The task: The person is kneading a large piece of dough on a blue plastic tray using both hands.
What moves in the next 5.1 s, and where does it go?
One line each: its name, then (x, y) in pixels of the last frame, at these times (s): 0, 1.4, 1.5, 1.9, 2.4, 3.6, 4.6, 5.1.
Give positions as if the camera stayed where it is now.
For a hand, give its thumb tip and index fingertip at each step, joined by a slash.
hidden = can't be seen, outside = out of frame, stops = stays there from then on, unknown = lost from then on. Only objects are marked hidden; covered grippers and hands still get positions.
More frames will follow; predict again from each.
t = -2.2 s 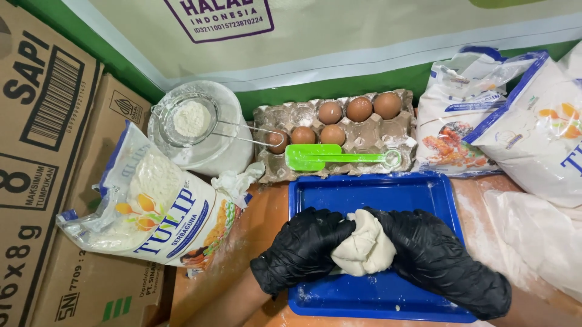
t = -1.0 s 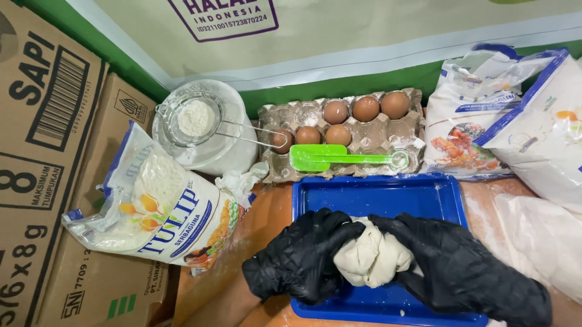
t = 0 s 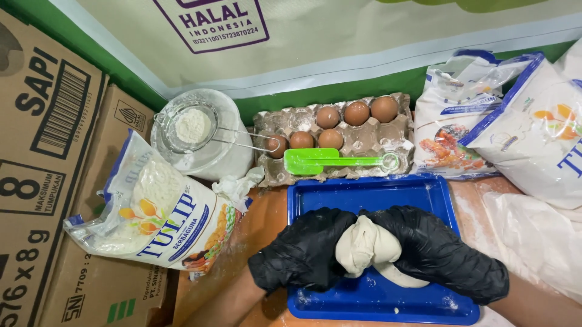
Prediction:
large piece of white dough: (368, 247) (369, 242) (375, 244) (374, 245) (374, 250) (379, 253) (374, 249) (367, 250)
left hand: (354, 272)/(361, 226) (360, 266)/(360, 217) (361, 258)/(366, 225) (355, 248)/(354, 233) (358, 275)/(358, 230) (357, 259)/(372, 244) (350, 251)/(363, 240) (343, 278)/(354, 211)
right hand: (376, 256)/(364, 217) (372, 254)/(379, 225) (378, 270)/(370, 200) (378, 244)/(368, 206) (392, 268)/(366, 230) (388, 276)/(371, 219) (374, 263)/(365, 218) (382, 266)/(368, 216)

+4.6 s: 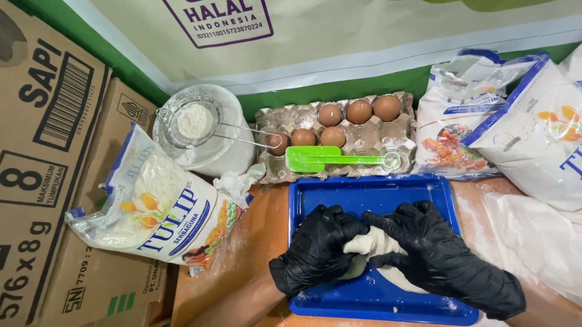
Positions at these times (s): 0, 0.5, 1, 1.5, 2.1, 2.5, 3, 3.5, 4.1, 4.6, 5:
large piece of white dough: (375, 247) (368, 248) (368, 249) (368, 251) (365, 253) (362, 247) (371, 257) stops
left hand: (351, 249)/(364, 237) (344, 275)/(356, 208) (336, 273)/(355, 215) (360, 255)/(356, 233) (353, 268)/(355, 230) (352, 265)/(359, 217) (356, 261)/(363, 232) (355, 256)/(362, 231) (354, 263)/(359, 235) (338, 282)/(358, 219) (339, 276)/(362, 221)
right hand: (374, 261)/(366, 216) (383, 264)/(370, 214) (399, 274)/(366, 209) (390, 238)/(391, 238) (379, 248)/(362, 222) (378, 296)/(366, 249) (382, 269)/(356, 216) (373, 254)/(361, 217) (371, 279)/(365, 220) (387, 293)/(376, 216) (403, 283)/(370, 204)

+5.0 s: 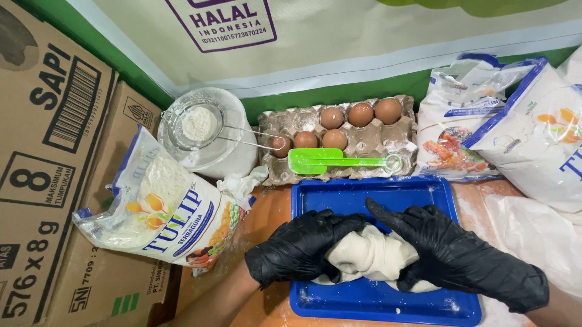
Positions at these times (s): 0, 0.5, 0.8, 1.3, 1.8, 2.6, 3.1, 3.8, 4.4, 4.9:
left hand: (342, 276)/(365, 222) (353, 249)/(366, 236) (355, 251)/(361, 236) (347, 250)/(364, 226) (349, 277)/(363, 219) (363, 259)/(377, 232) (359, 259)/(367, 235) (363, 253)/(373, 231) (358, 258)/(363, 218) (338, 289)/(353, 214)
right hand: (405, 284)/(373, 205) (385, 253)/(379, 236) (386, 310)/(367, 213) (374, 253)/(359, 221) (379, 277)/(365, 220) (376, 271)/(365, 217) (379, 268)/(368, 226) (378, 261)/(364, 217) (377, 272)/(371, 206) (396, 293)/(378, 211)

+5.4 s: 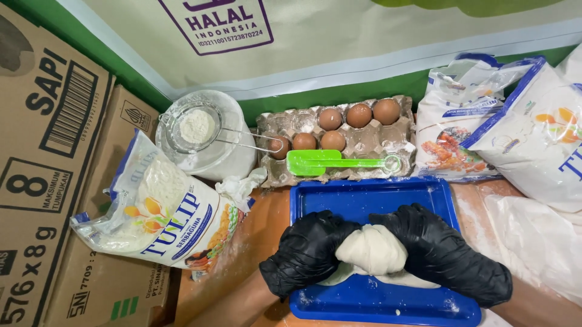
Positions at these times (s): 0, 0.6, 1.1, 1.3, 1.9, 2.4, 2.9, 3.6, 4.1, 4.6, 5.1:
large piece of white dough: (372, 252) (368, 264) (365, 257) (366, 260) (383, 264) (378, 255) (379, 259) (375, 252) (380, 253) (372, 252) (388, 258)
left hand: (350, 248)/(363, 232) (347, 279)/(356, 241) (359, 300)/(365, 221) (350, 300)/(369, 221) (367, 242)/(352, 236) (373, 277)/(370, 234) (374, 255)/(372, 241) (362, 276)/(370, 211) (366, 248)/(370, 244) (373, 285)/(371, 212) (369, 257)/(371, 251)
right hand: (382, 247)/(370, 219) (384, 303)/(364, 206) (366, 265)/(356, 233) (373, 260)/(368, 234) (399, 277)/(384, 227) (393, 247)/(384, 233) (378, 275)/(371, 211) (384, 242)/(369, 221) (381, 296)/(376, 222) (373, 239)/(384, 249) (385, 303)/(386, 213)

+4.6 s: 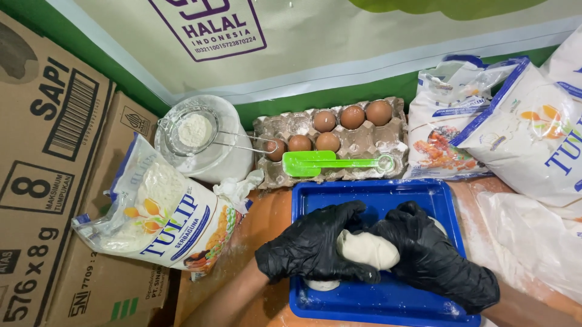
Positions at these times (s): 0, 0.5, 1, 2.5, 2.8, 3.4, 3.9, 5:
large piece of white dough: (369, 251) (386, 256) (367, 259) (371, 254) (370, 257) (351, 254) (354, 270) (381, 262)
left hand: (370, 281)/(368, 211) (368, 255)/(369, 250) (344, 281)/(363, 236) (346, 289)/(363, 224) (369, 293)/(384, 229) (321, 275)/(327, 226) (353, 292)/(355, 211) (352, 267)/(361, 256)
right hand: (371, 239)/(382, 248) (384, 301)/(383, 212) (374, 245)/(374, 250) (395, 247)/(392, 237) (391, 250)/(391, 247) (362, 297)/(353, 194) (359, 279)/(345, 258) (357, 262)/(384, 280)

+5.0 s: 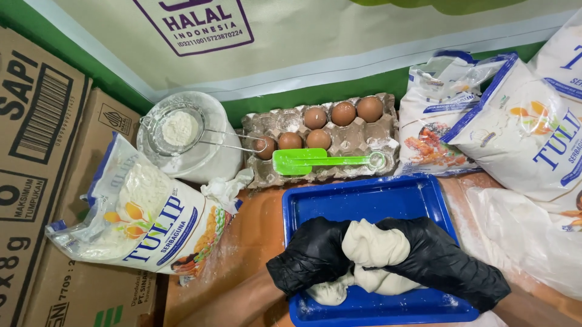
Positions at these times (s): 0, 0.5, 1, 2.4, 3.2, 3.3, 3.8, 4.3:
large piece of white dough: (374, 256) (367, 247) (371, 243) (368, 237) (364, 237) (364, 237) (371, 237) (361, 237)
left hand: (345, 262)/(354, 250) (344, 260)/(350, 225) (362, 311)/(369, 264) (350, 267)/(346, 238) (351, 254)/(352, 214) (349, 253)/(351, 214) (347, 239)/(347, 221) (344, 238)/(347, 224)
right hand: (350, 257)/(378, 274) (363, 260)/(360, 191) (337, 213)/(359, 213) (392, 273)/(382, 231) (380, 233)/(370, 207) (380, 234)/(373, 204) (391, 228)/(387, 205) (354, 254)/(366, 235)

